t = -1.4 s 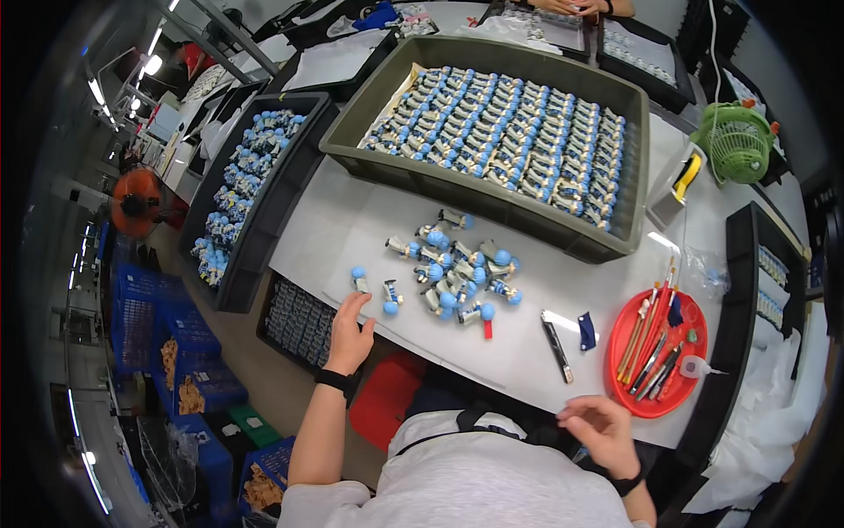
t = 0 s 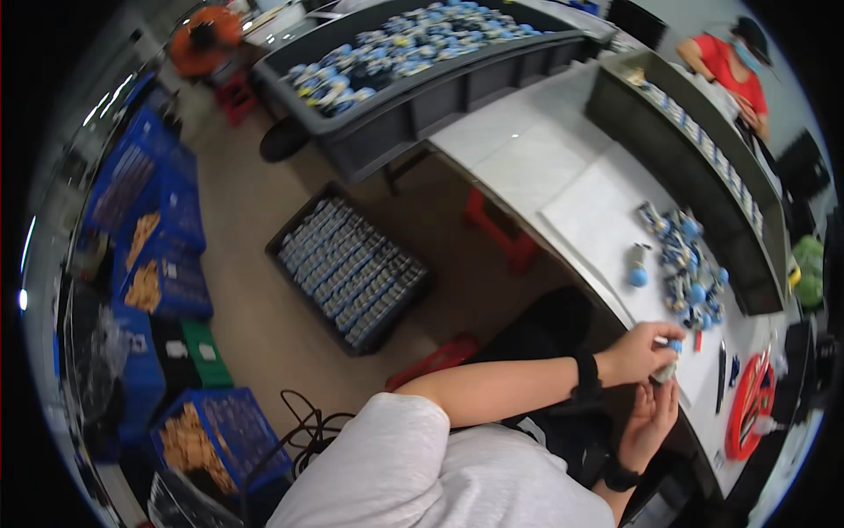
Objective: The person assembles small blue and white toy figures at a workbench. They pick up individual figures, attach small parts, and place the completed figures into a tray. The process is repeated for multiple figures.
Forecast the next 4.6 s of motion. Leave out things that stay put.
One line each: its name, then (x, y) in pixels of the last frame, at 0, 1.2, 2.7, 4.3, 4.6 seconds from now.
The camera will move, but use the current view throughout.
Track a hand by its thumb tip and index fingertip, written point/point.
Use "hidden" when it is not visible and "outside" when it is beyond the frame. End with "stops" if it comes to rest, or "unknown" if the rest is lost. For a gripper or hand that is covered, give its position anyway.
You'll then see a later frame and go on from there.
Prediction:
blue-haired toy figure: (667, 362) (676, 351) (673, 379) (627, 518) hidden
left hand: (675, 353)/(682, 337) (681, 326)/(686, 323) (666, 361)/(666, 362) (669, 370)/(680, 371) (666, 377)/(686, 378)
right hand: (670, 382)/(668, 368) (683, 375)/(680, 359) (662, 388)/(684, 382) (626, 518)/(624, 523) (681, 513)/(687, 518)

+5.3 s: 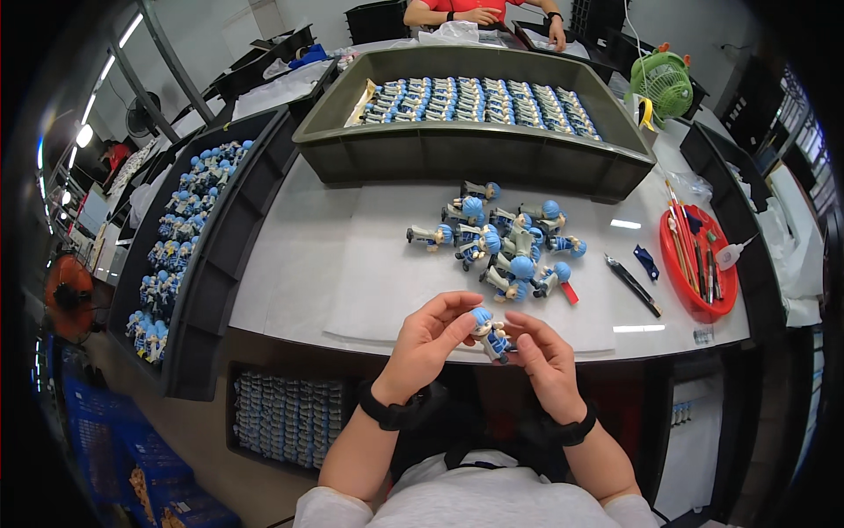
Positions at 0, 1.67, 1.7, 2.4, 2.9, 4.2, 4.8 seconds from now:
blue-haired toy figure: (491, 334) (530, 348) (530, 347) (521, 352) (723, 379) hidden hidden
blue-haired toy figure: (430, 236) (430, 236) (430, 236) (430, 236) (430, 236) (430, 236) (475, 282)
left hand: (472, 320)/(481, 298) (507, 341)/(516, 311) (506, 340)/(516, 310) (519, 354)/(527, 329) (543, 371)/(554, 355) (482, 257)/(492, 241) (472, 272)/(481, 249)
right hand: (520, 339)/(508, 314) (523, 378)/(564, 341) (524, 378)/(567, 340) (541, 373)/(551, 351) (720, 384)/(725, 382) (719, 348)/(736, 335) (540, 354)/(540, 332)

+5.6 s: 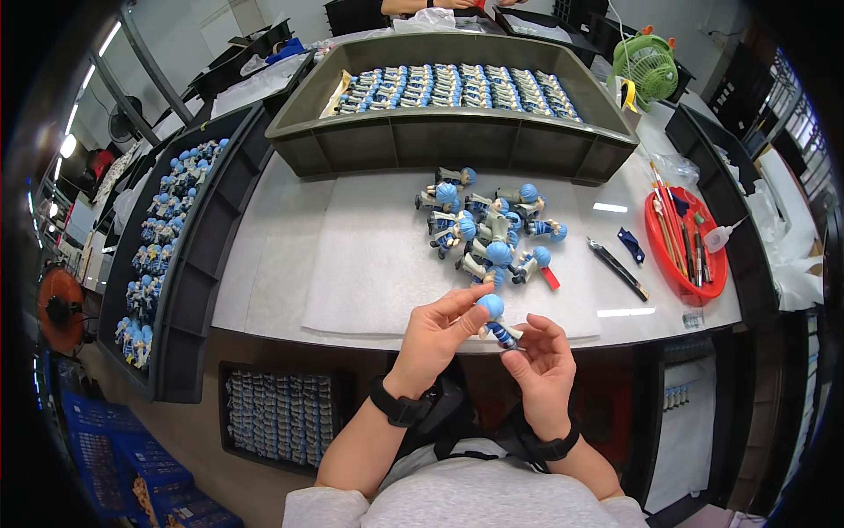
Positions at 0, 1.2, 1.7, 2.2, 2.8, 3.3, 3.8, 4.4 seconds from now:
blue-haired toy figure: (497, 322) (507, 331) (511, 334) (506, 328) (717, 336) (682, 396) (674, 402) hidden
left hand: (484, 310)/(490, 287) (486, 320)/(497, 303) (493, 324)/(503, 310) (494, 328)/(495, 298) (511, 336)/(520, 321) (507, 340)/(514, 329) (513, 346)/(521, 332) (492, 261)/(495, 237)
right hand: (507, 354)/(529, 317) (508, 355)/(543, 321) (512, 354)/(546, 321) (521, 360)/(533, 327) (716, 347)/(721, 345) (683, 398)/(685, 402) (683, 400)/(688, 401) (685, 331)/(690, 318)

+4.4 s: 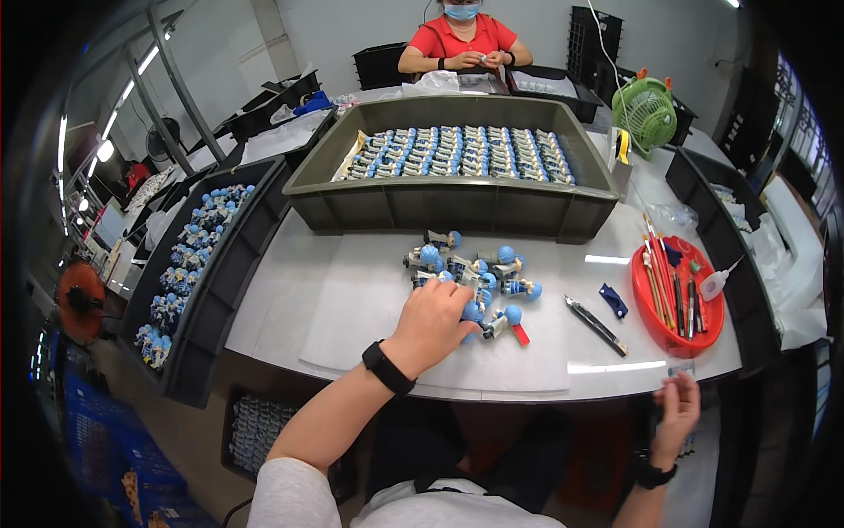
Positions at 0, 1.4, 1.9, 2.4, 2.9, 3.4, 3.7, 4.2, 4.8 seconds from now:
blue-haired toy figure: (470, 314) (471, 385) (473, 380) (482, 381) (503, 378) stops
small red and grey sanding block: (520, 335) (520, 335) (520, 335) (520, 335) (524, 331) (547, 363) (535, 365) (516, 373) (511, 376)
left hand: (467, 316)/(470, 295) (454, 379)/(464, 356) (456, 381)/(464, 355) (475, 389)/(479, 358) (498, 388)/(502, 364) stops
right hand: (671, 385)/(677, 372) (476, 412)/(512, 379) (479, 408)/(515, 377) (564, 368)/(570, 344) (528, 341)/(534, 322) (555, 367)/(549, 349) (539, 373)/(536, 360) (524, 379)/(522, 370) (520, 374)/(533, 358)

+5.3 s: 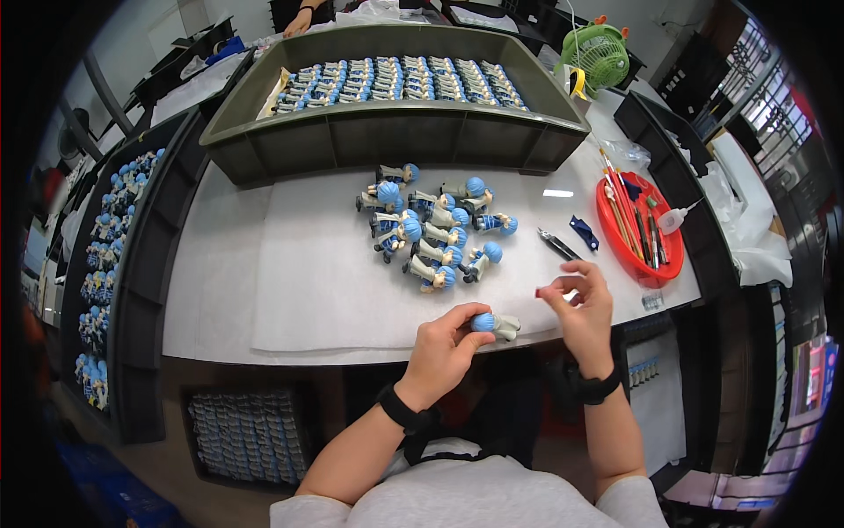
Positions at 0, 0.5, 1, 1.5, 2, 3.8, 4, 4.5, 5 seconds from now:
blue-haired toy figure: (494, 325) (495, 325) (497, 326) (494, 323) (492, 332) (495, 324) (490, 323) (496, 331) (692, 330)
small red and grey sanding block: (541, 293) (546, 239) (537, 247) stops
left hand: (487, 337)/(488, 312) (489, 339)/(490, 313) (489, 339)/(490, 314) (487, 337)/(488, 307) (479, 316)/(484, 313) (476, 328)/(487, 301) (470, 323)/(486, 300) (471, 336)/(479, 309) (437, 334)/(441, 313)
right hand: (544, 292)/(562, 271) (557, 243)/(561, 240) (571, 252)/(570, 238) (564, 257)/(567, 238) (509, 352)/(509, 319) (512, 353)/(526, 318) (506, 350)/(521, 313) (505, 346)/(512, 318) (691, 340)/(696, 333)

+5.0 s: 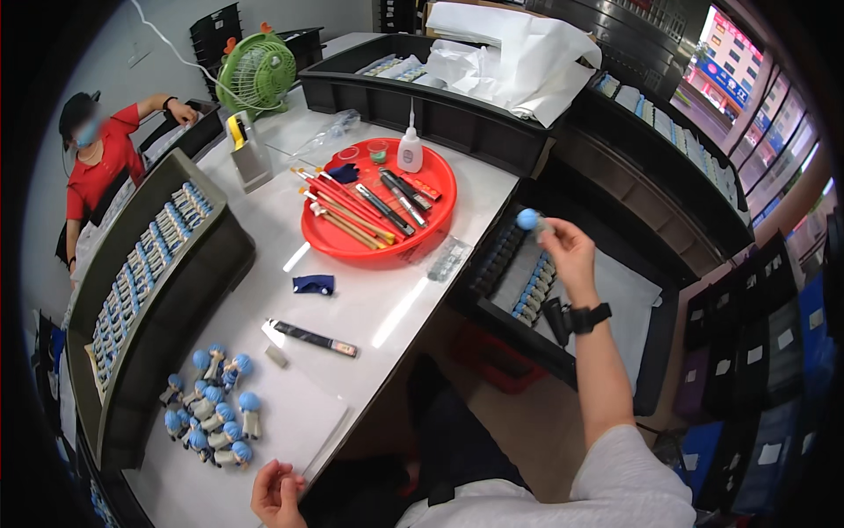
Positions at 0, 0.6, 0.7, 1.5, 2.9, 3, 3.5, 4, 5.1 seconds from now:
blue-haired toy figure: (535, 223) (556, 262) (553, 263) hidden hidden hidden hidden hidden hidden
blue-haired toy figure: (171, 389) (171, 389) (171, 389) (171, 389) (298, 460) (298, 459) (300, 464) (306, 462) (530, 239)
left hand: (287, 480)/(276, 463) (288, 493)/(272, 475) (290, 493)/(274, 475) (214, 416)/(207, 395) (259, 478)/(262, 449) (262, 483)/(262, 451) (275, 487)/(257, 460) (278, 475)/(284, 453) (313, 443)/(302, 430)
right hand: (543, 233)/(543, 220) (557, 262)/(561, 260) (555, 262)/(559, 260) (505, 247)/(502, 228) (316, 468)/(304, 465) (317, 472)/(305, 460) (323, 487)/(306, 450) (322, 496)/(302, 456) (534, 252)/(537, 242)

